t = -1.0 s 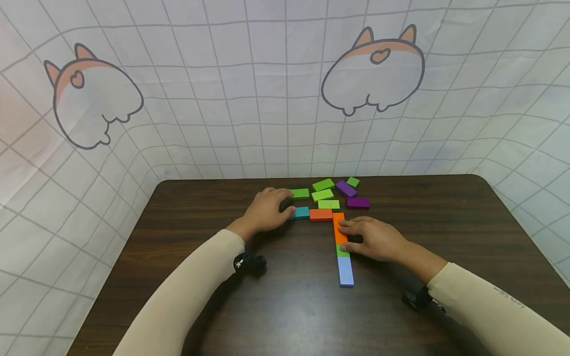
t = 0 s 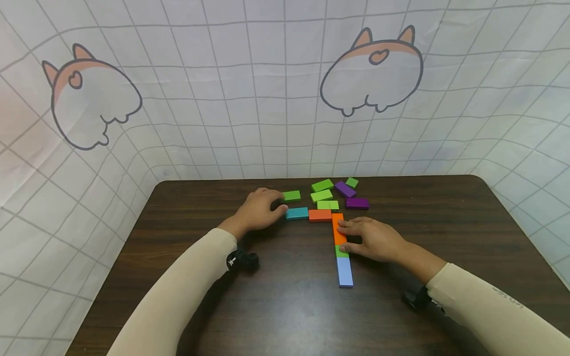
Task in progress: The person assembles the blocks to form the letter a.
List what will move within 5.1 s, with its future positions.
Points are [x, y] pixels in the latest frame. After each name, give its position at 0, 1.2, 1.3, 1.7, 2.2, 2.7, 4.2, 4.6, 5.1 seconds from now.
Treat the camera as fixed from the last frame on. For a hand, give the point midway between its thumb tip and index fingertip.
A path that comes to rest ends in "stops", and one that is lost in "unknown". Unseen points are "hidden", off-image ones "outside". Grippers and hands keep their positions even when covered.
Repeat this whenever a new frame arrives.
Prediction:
green rectangular block: [290, 196] [282, 199] [283, 198] [280, 200] [275, 201] [283, 207] [318, 247] [320, 250] [322, 252]
left hand: [285, 200] [276, 197] [276, 197] [274, 199] [269, 201] [276, 207] [309, 244] [311, 247] [314, 250]

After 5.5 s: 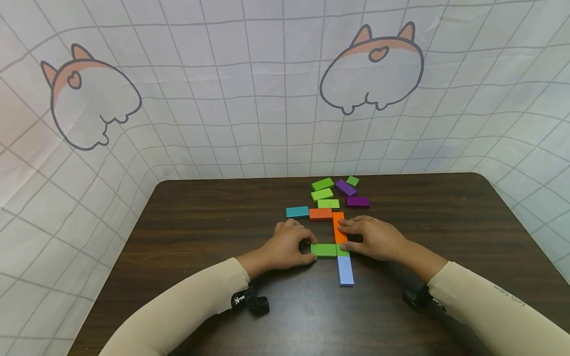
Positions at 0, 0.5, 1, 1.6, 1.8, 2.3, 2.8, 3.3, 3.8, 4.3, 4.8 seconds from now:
lime rectangular block: [322, 194] [322, 194] [322, 194] [322, 194] [322, 194] [322, 194] [322, 194] [313, 196] [297, 198] [285, 203] [280, 204]
left hand: [315, 249] [316, 246] [311, 222] [310, 206] [312, 205] [315, 202] [317, 201] [308, 202] [291, 205] [279, 208] [276, 207]

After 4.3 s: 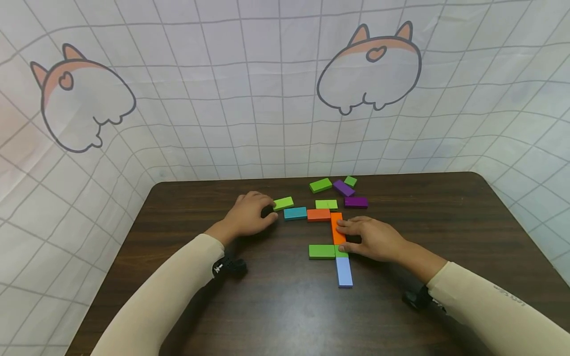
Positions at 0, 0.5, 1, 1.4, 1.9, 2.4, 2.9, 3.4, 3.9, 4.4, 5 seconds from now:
lime rectangular block: [283, 204] [278, 205] [271, 204] [271, 207] [280, 218] [288, 232] [292, 245] [296, 251] stops
left hand: [277, 209] [274, 208] [268, 205] [268, 209] [276, 219] [283, 233] [288, 244] [290, 250] [292, 250] [297, 230] [312, 213]

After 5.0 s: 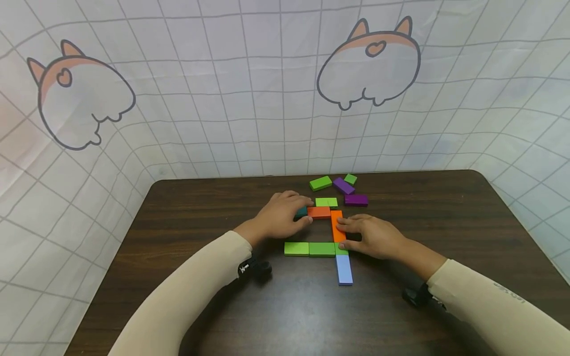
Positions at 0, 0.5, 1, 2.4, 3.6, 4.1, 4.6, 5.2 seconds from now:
lime rectangular block with faint mark: [326, 202] [326, 202] [322, 200] [277, 195] [270, 201] [269, 209] [274, 226] [279, 250]
left hand: [312, 210] [319, 208] [317, 206] [273, 201] [270, 202] [271, 210] [275, 228] [278, 250]

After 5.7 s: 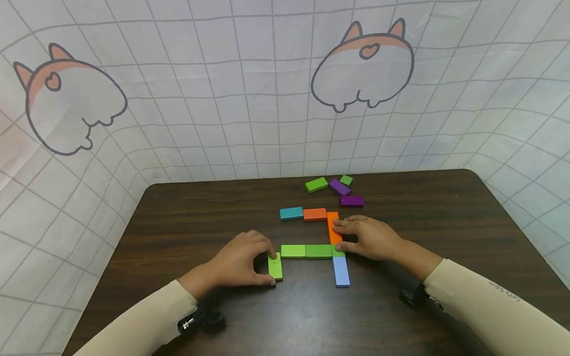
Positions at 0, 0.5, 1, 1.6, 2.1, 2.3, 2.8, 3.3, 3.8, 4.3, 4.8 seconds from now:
green rectangular block: [316, 184] [316, 184] [316, 184] [316, 184] [316, 184] [316, 184] [316, 184] [310, 186] [294, 192] [278, 199] [271, 204]
left hand: [275, 266] [276, 269] [279, 239] [295, 213] [303, 201] [308, 198] [313, 198] [306, 200] [290, 207] [274, 213] [269, 212]

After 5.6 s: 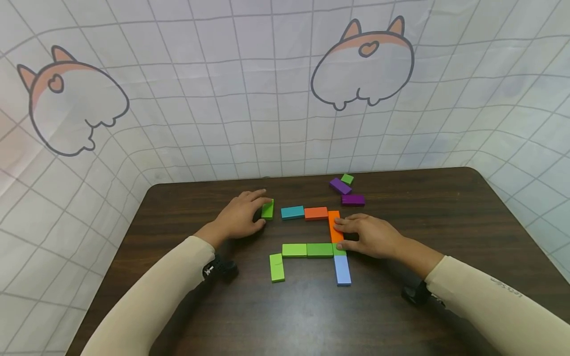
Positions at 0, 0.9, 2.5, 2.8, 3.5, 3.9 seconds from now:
green rectangular block: [268, 209] [271, 219] [292, 287] [291, 293] [292, 302] [292, 298]
left hand: [268, 209] [269, 221] [289, 288] [288, 293] [284, 296] [282, 291]

